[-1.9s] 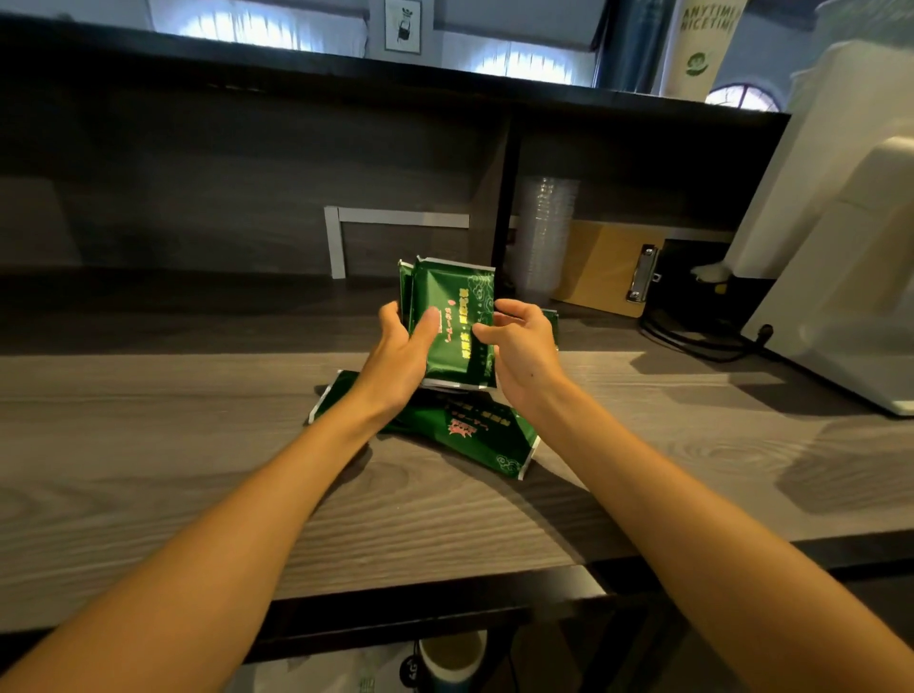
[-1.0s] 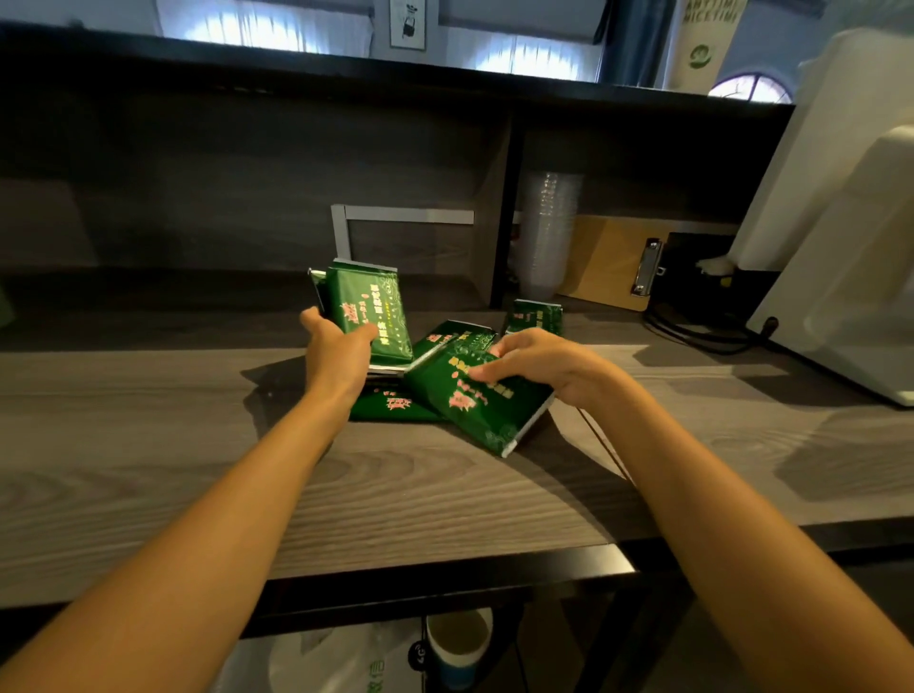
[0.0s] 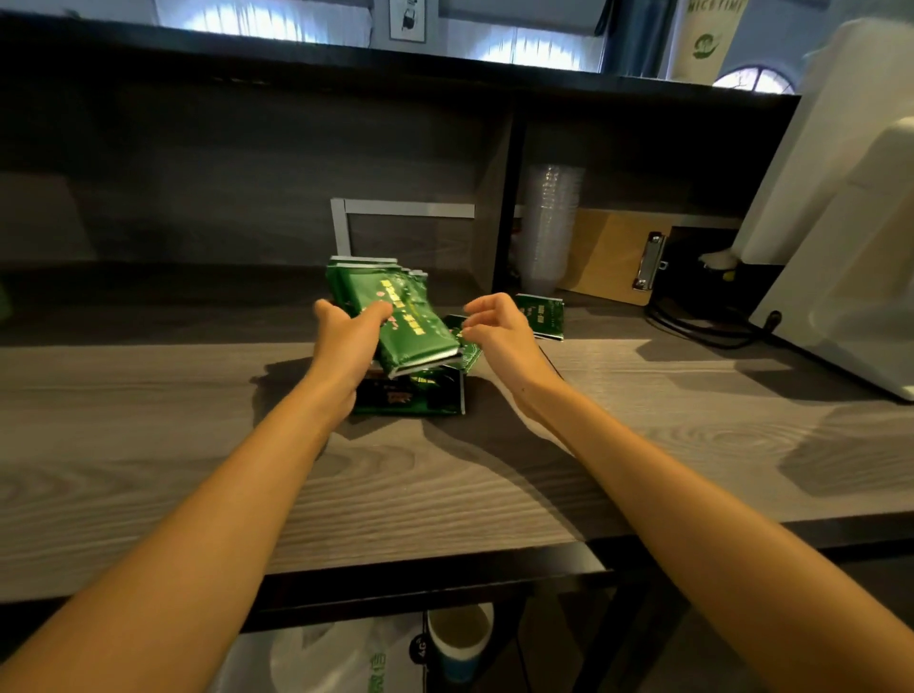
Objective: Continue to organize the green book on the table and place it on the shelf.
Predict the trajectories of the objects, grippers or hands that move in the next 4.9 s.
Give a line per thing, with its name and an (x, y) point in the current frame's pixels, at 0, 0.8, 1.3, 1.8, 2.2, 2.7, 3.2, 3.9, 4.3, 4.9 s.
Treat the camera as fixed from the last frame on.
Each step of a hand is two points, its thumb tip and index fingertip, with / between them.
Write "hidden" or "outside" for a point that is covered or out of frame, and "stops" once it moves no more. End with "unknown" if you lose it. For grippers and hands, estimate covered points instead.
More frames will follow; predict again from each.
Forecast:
stack of green booklets: (380, 312) (338, 323) (357, 327) (388, 336) (388, 329) (383, 329) (374, 324) (374, 323) (372, 318) (397, 320)
green booklet: (413, 394) (456, 378) (478, 351) (432, 337) hidden hidden hidden hidden hidden hidden
green booklet: (463, 344) (463, 344) (463, 344) (463, 344) (465, 322) (463, 342) (463, 332) (469, 343) (428, 310) (409, 303)
left hand: (381, 299)/(354, 299) (336, 309)/(301, 309) (356, 315)/(322, 313) (394, 310)/(366, 318) (393, 317)/(350, 311) (390, 315)/(349, 307) (385, 314)/(343, 304) (386, 314)/(344, 305) (383, 292)/(352, 302) (412, 313)/(368, 301)
right hand: (463, 332)/(458, 312) (459, 388)/(489, 349) (496, 348)/(498, 343) (443, 348)/(462, 332) (488, 329)/(487, 314) (494, 326)/(510, 352) (464, 354)/(502, 342) (483, 353)/(501, 344) (440, 339)/(443, 347) (498, 333)/(528, 312)

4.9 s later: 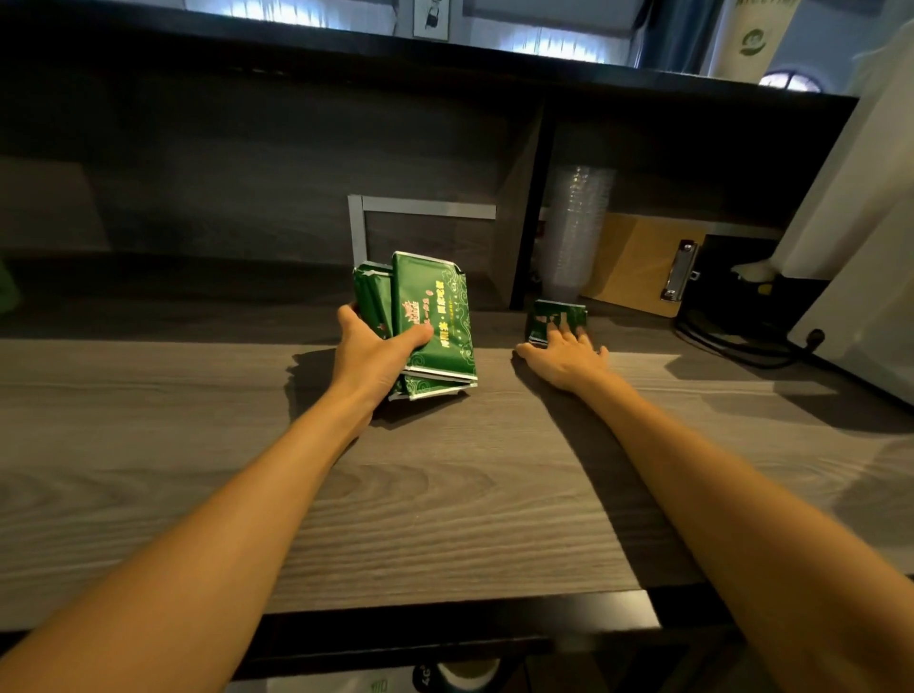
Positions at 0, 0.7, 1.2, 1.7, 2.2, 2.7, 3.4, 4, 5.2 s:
stack of green booklets: (414, 326) (394, 320) (402, 321) (449, 342) (447, 340) (449, 345) (435, 330) (410, 315) hidden
green booklet: (434, 317) (413, 310) (415, 306) hidden hidden hidden hidden hidden hidden
green booklet: (557, 321) (502, 357) (502, 302) (471, 355) hidden hidden hidden hidden hidden
left hand: (430, 320)/(383, 305) (411, 315)/(360, 302) (413, 325)/(379, 304) (435, 294)/(419, 274) (496, 313)/(380, 231) (472, 331)/(430, 295) (439, 367)/(407, 300) (422, 345)/(395, 286) unknown
right hand: (518, 342)/(550, 321) (485, 363)/(541, 341) (490, 334)/(485, 308) (458, 372)/(447, 320) (469, 352)/(457, 274) (476, 358)/(455, 305) (481, 273)/(495, 268) (440, 241)/(452, 230) outside

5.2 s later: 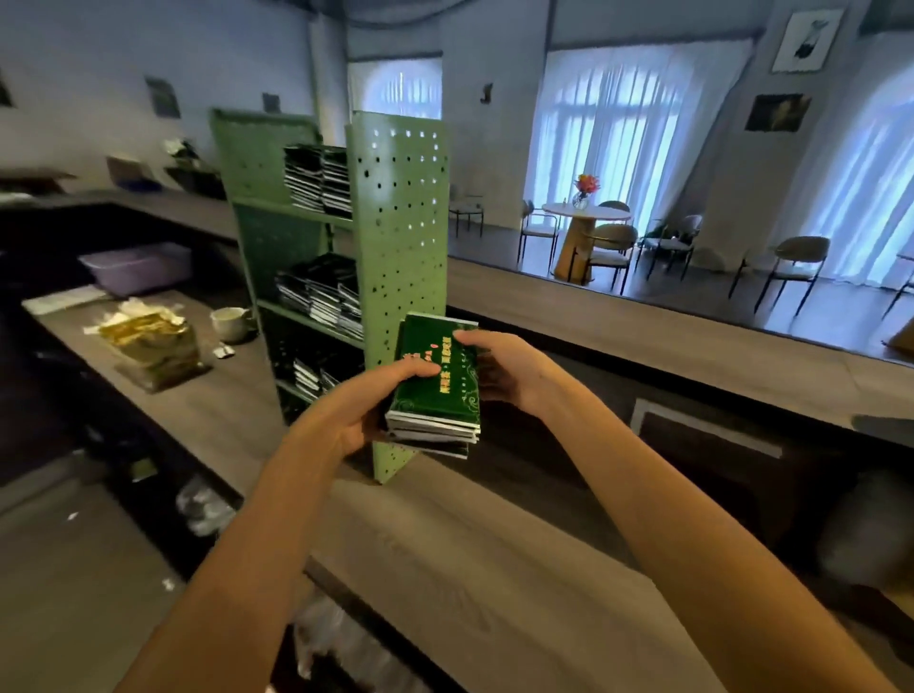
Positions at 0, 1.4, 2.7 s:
stack of green booklets: (436, 383) (268, 158) (278, 176)
left hand: (446, 373)/(445, 376) (276, 148)/(272, 152) (276, 192)/(293, 155)
right hand: (453, 339)/(451, 348) (291, 155)/(309, 147) (294, 163)/(302, 139)

